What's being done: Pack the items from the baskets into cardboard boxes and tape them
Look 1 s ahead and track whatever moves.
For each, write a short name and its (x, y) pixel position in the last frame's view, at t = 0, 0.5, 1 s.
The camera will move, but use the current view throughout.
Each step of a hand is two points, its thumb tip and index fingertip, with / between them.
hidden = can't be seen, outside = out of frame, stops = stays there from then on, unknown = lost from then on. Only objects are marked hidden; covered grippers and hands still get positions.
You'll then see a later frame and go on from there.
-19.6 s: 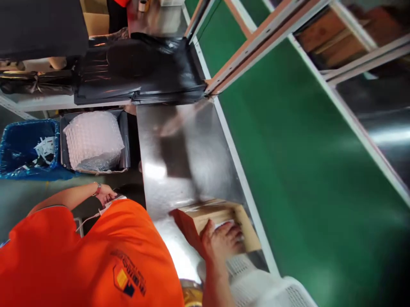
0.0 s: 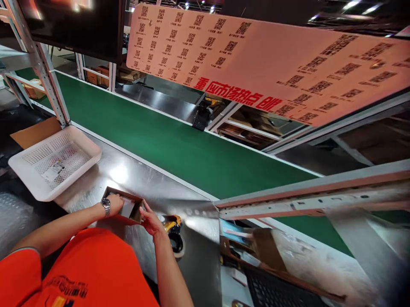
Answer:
left hand: (120, 211)/(123, 208) (112, 203)/(112, 190) (116, 225)/(113, 200)
right hand: (139, 208)/(139, 200) (128, 204)/(134, 200) (129, 205)/(135, 202)

